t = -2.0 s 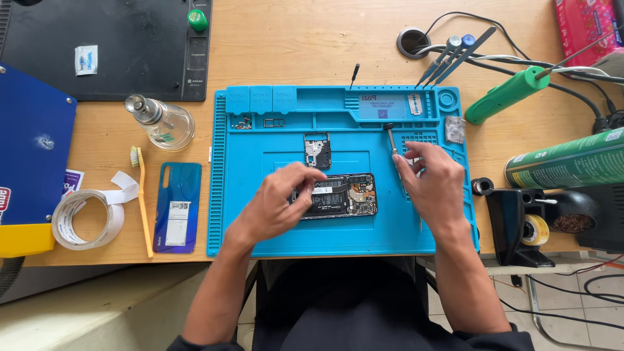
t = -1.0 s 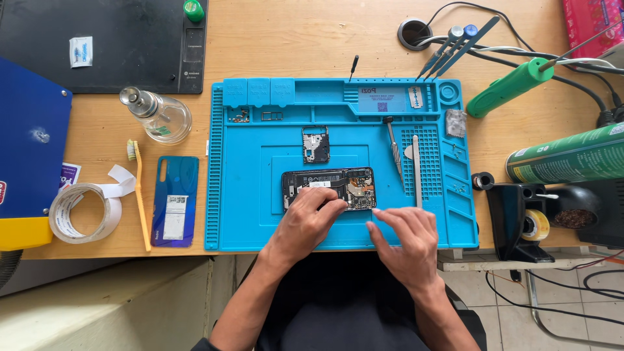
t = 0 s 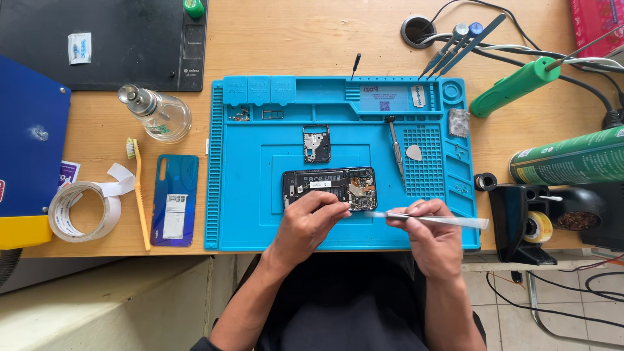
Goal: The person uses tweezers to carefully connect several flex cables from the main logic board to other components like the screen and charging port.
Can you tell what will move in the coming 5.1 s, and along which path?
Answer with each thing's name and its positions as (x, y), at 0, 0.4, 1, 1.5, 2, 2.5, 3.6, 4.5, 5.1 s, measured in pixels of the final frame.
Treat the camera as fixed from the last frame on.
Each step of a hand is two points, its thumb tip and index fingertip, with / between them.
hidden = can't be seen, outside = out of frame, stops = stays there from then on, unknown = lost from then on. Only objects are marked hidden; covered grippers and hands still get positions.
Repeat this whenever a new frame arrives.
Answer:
silver metal tweezers: (429, 219) (404, 243) (397, 248) (396, 250) (406, 244) (412, 227) (403, 246) (393, 255) (394, 255)
left hand: (346, 207)/(348, 208) (344, 212)/(341, 202) (343, 213)/(341, 203) (346, 216)/(345, 205) (327, 216)/(325, 208) (345, 222)/(353, 218) (356, 203)/(346, 210) stops
right hand: (409, 219)/(413, 214) (385, 240)/(390, 236) (378, 242)/(384, 239) (377, 242)/(380, 240) (387, 238)/(390, 235) (389, 223)/(387, 222) (382, 228)/(389, 228) (373, 229)/(376, 233) (373, 229)/(376, 231)

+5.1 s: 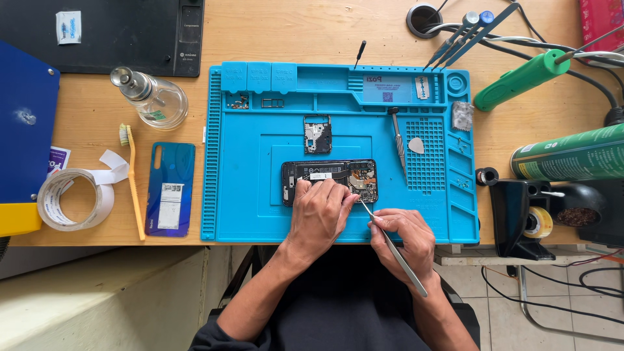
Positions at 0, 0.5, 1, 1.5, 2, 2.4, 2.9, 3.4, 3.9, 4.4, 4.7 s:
silver metal tweezers: (393, 249) (393, 248) (393, 248) (392, 249) (392, 248) (394, 248) (393, 249) (394, 248) (399, 240) (364, 246) (337, 241)
left hand: (356, 195)/(345, 201) (356, 195)/(346, 201) (356, 193)/(346, 200) (356, 192)/(346, 199) (356, 193)/(347, 198) (358, 197)/(348, 199) (358, 197)/(348, 200) (358, 197)/(348, 199) (330, 209)/(331, 201) (293, 219)/(282, 196) (294, 216)/(287, 189)
right hand: (373, 222)/(375, 224) (373, 221)/(375, 225) (373, 222)/(374, 226) (372, 222)/(374, 225) (372, 221)/(374, 225) (373, 221)/(376, 226) (373, 221)/(375, 227) (373, 220)/(375, 227) (377, 217)/(382, 213) (337, 234)/(341, 224) (313, 230)/(312, 223)

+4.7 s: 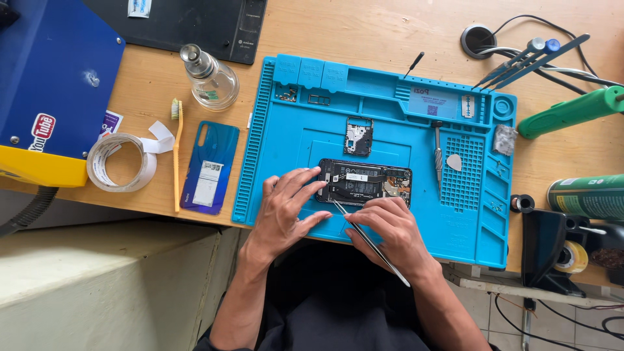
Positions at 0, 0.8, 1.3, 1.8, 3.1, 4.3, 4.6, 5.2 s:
silver metal tweezers: (371, 243) (370, 229) (365, 238) (367, 235) (429, 240) (434, 237) (434, 237) (370, 225)
narrow black phone speaker cover: (325, 178) (325, 178) (325, 178) (324, 176) (288, 155) stops
left hand: (329, 212)/(327, 185) (328, 211)/(324, 185) (327, 204)/(325, 186) (324, 198)/(326, 186) (367, 206)/(374, 200) (347, 202)/(358, 205) (324, 196)/(331, 198) (321, 196)/(324, 194)
right hand: (349, 228)/(349, 221) (343, 216)/(350, 218) (341, 223)/(344, 223) (344, 220)/(346, 218) (405, 215)/(410, 209) (401, 218)/(401, 216) (400, 218)/(400, 216) (346, 204)/(346, 201)

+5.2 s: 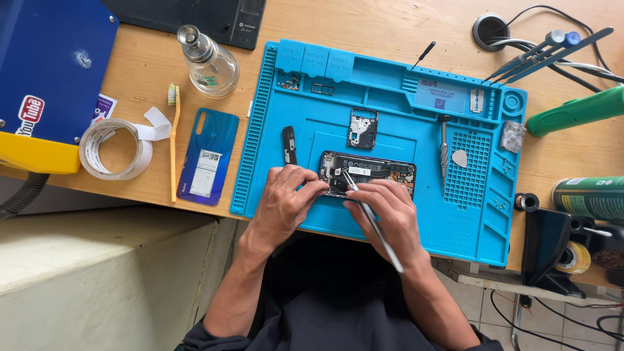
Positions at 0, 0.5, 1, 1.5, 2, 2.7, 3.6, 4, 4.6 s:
silver metal tweezers: (372, 221) (363, 222) (362, 222) (370, 231) (366, 233) (368, 232) (368, 226) stops
left hand: (323, 189)/(326, 187) (322, 200)/(321, 190) (327, 209)/(326, 190) (331, 219)/(328, 190) stops
right hand: (349, 199)/(349, 195) (342, 195)/(343, 198) (340, 197)/(339, 197) (341, 208)/(344, 204) (340, 211)/(342, 207) (339, 210)/(341, 208) (342, 204)/(347, 203) (339, 203)/(345, 205) (337, 202)/(347, 209)

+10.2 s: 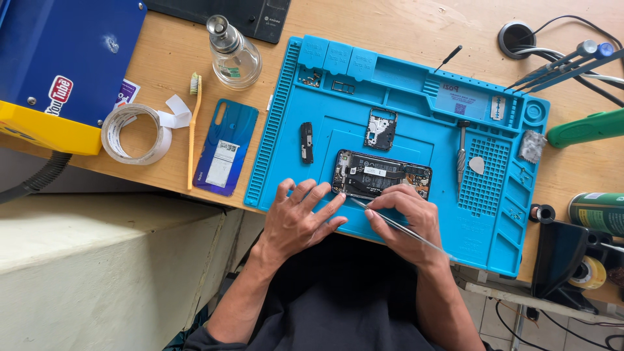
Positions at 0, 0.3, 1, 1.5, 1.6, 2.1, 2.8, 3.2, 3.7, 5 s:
right hand: (368, 209)/(371, 209) (363, 203)/(366, 205) (360, 199)/(364, 203) (361, 200)/(365, 203) (360, 199)/(365, 203) (362, 198)/(367, 204) (363, 198)/(366, 202) (359, 202)/(363, 207) (360, 201)/(364, 206) (363, 198)/(367, 207)

